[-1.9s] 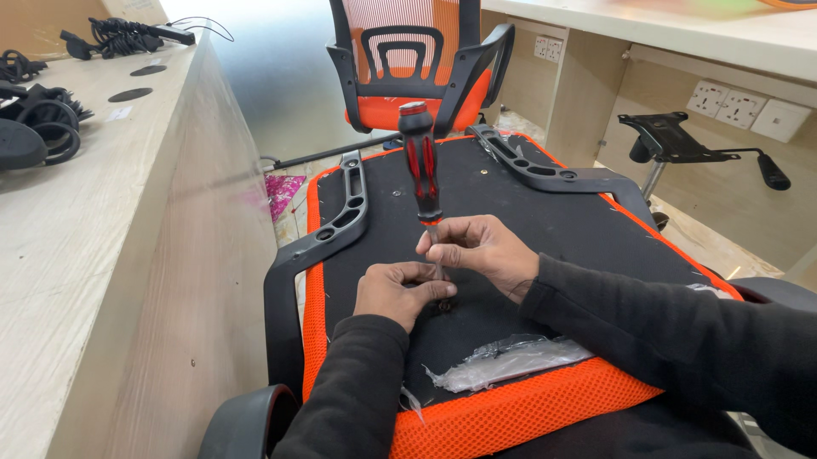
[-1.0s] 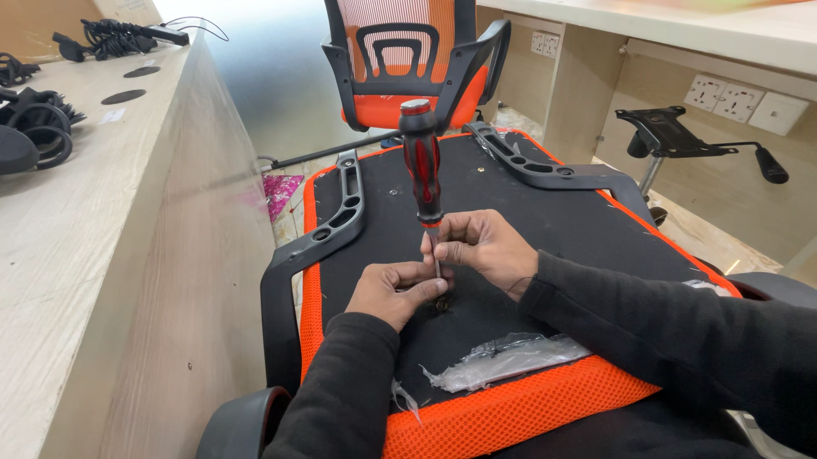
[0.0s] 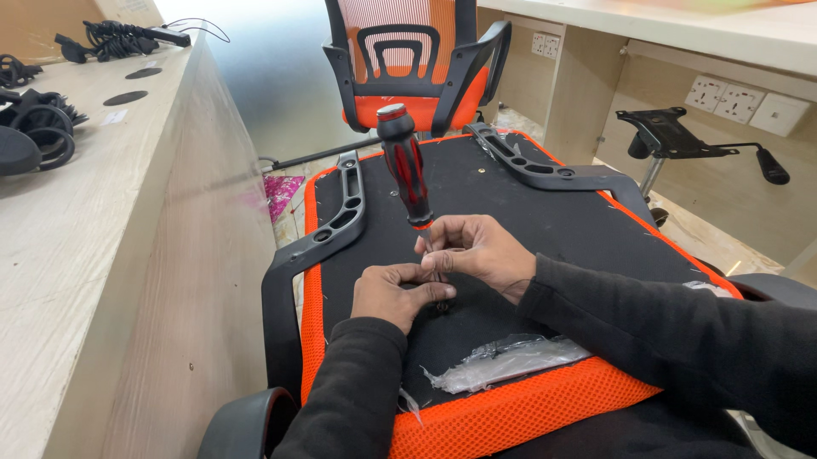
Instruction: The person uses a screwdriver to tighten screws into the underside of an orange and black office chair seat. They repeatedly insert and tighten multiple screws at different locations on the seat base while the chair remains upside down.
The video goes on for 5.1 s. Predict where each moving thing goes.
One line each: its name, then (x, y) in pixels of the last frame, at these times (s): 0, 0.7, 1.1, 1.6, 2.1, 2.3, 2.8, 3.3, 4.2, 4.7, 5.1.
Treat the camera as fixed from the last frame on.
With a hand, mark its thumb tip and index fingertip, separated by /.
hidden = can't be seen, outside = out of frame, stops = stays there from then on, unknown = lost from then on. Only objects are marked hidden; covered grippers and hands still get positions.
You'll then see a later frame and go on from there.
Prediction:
red and black screwdriver: (415, 196) (436, 193) (421, 196) (424, 197) (408, 205) (414, 198) (425, 194) (426, 204) (418, 198) (415, 196) (424, 191)
left hand: (449, 293)/(440, 281) (451, 296)/(441, 283) (449, 296)/(441, 285) (448, 294)/(445, 285) (449, 283)/(457, 280) (449, 284)/(452, 282) (454, 290)/(449, 284) (451, 291)/(444, 280) (448, 282)/(450, 273) (450, 287)/(441, 274) (451, 286)/(449, 279)
right hand: (428, 262)/(424, 252) (434, 253)/(435, 247) (428, 256)/(431, 248) (434, 259)/(430, 251) (433, 251)/(425, 263) (433, 245)/(425, 261) (435, 252)/(430, 255) (433, 264)/(435, 255) (433, 252)/(430, 259) (434, 253)/(433, 248) (437, 246)/(434, 262)

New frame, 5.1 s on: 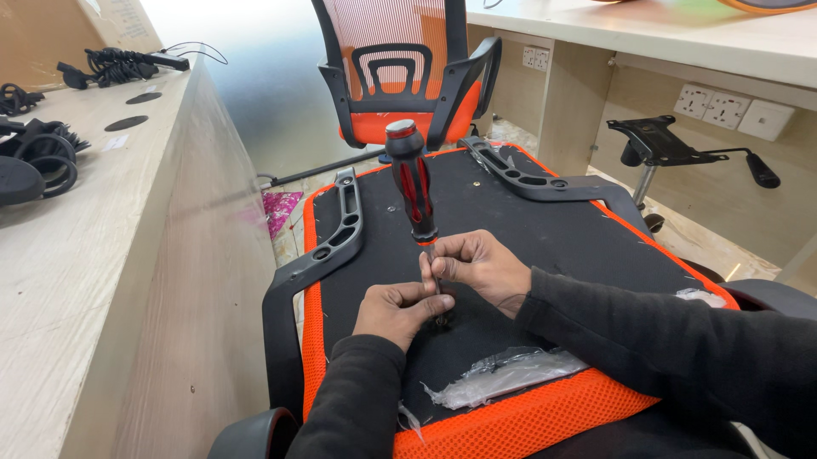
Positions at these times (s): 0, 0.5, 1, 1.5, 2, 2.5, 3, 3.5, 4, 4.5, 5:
red and black screwdriver: (419, 210) (419, 208) (397, 229) (408, 292) (388, 324) (420, 306) (356, 336) (356, 338) (398, 311) (389, 296) (388, 297)
black bolt: (442, 320) (442, 321) (460, 325) (492, 336) (459, 334) stops
dark metal bolt: hidden hidden hidden hidden hidden hidden hidden hidden (432, 290) (438, 319) (443, 296)
left hand: (448, 303)/(447, 296) (453, 307)/(439, 295) (456, 324)/(458, 318) (489, 341)/(486, 335) (437, 286)/(448, 259) (413, 281)/(396, 232) (429, 278)/(411, 251) (430, 276)/(418, 260) (396, 321)/(392, 303) (390, 303)/(382, 290) (448, 337)/(436, 328)
right hand: (433, 265)/(431, 280) (429, 266)/(419, 271) (433, 263)/(420, 267) (451, 278)/(439, 278) (455, 308)/(437, 280) (449, 313)/(426, 287) (435, 302)/(426, 293) (430, 294)/(428, 291) (432, 294)/(422, 279) (439, 329)/(430, 325) (444, 300)/(437, 297)

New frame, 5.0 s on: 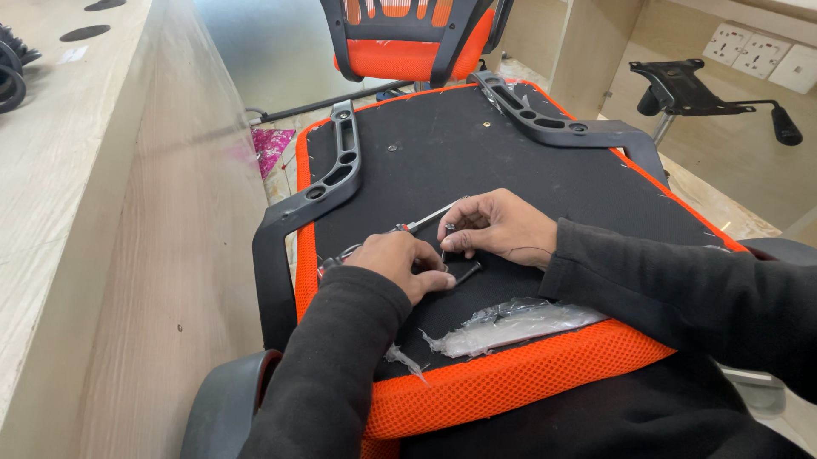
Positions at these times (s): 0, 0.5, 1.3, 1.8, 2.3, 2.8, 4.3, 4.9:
red and black screwdriver: (389, 236) (389, 236) (389, 236) (389, 236) (389, 236) (389, 236) (389, 236) (392, 215)
dark metal bolt: (448, 238) (440, 246) (436, 253) (440, 253) stops
left hand: (452, 281)/(439, 272) (459, 278)/(433, 290) (397, 254)/(383, 222) (392, 253)/(382, 229) (391, 253)/(383, 229) (393, 255)/(383, 230) (394, 255)/(383, 229) (382, 230)/(385, 202)
right hand: (449, 243)/(441, 240) (444, 256)/(438, 249) (432, 282)/(439, 266) (432, 281)/(435, 271) (436, 289)/(436, 267) (437, 290)/(442, 268) (435, 287)/(442, 267) (445, 231)/(419, 199)

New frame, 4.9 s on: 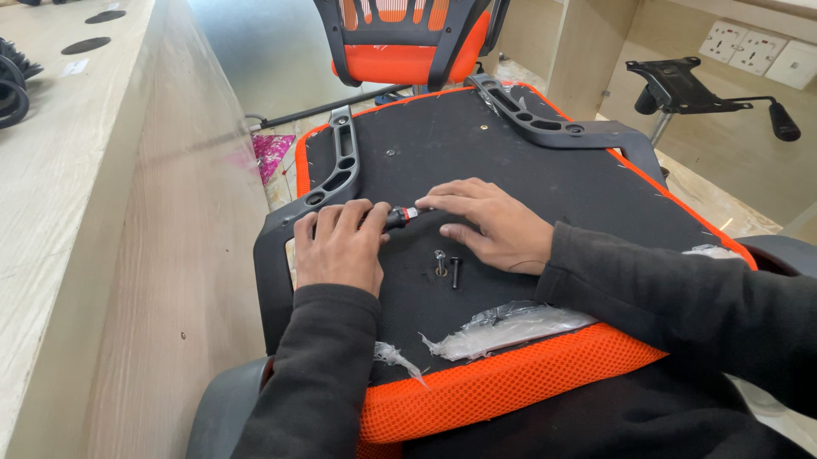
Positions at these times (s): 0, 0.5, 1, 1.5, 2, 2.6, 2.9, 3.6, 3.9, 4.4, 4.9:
red and black screwdriver: (391, 219) (432, 131) (440, 137) (425, 148) (423, 157) (426, 150) (429, 153) (418, 163) (425, 153) (418, 162) (403, 173)
left hand: (381, 234)/(384, 207) (403, 231)/(398, 221) (453, 285)/(433, 261) (466, 286)/(437, 266) (466, 286)/(436, 263) (441, 239)/(445, 229) (445, 243)/(448, 233) (447, 248)/(449, 239) (444, 250)/(444, 240) stops
right hand: (444, 235)/(417, 203) (452, 186)/(443, 190) (441, 197)/(432, 201) (430, 214)/(422, 214) (432, 220)/(421, 217) (437, 205)/(420, 207) (433, 210)/(420, 210) (433, 217)/(419, 218) stops

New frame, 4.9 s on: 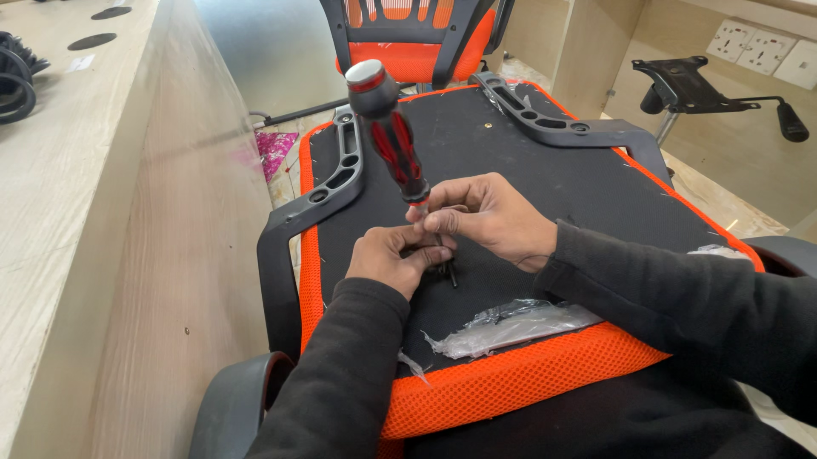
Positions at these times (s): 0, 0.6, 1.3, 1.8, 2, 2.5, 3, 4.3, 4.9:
red and black screwdriver: (405, 171) (414, 167) (421, 158) (424, 162) (413, 162) (427, 162) (420, 159) (422, 162) (421, 167)

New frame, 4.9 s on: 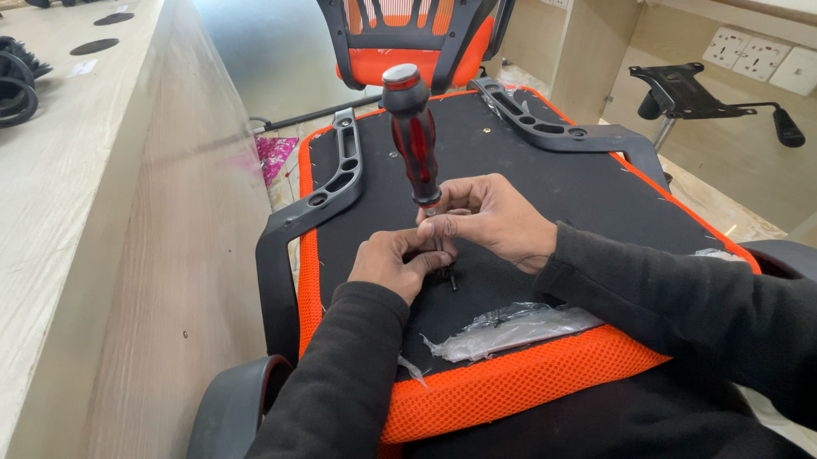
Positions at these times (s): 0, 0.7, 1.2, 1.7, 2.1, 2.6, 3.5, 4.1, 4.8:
red and black screwdriver: (421, 172) (416, 178) (412, 180) (421, 187) (398, 193) (425, 177) (417, 179) (425, 175) (425, 173)

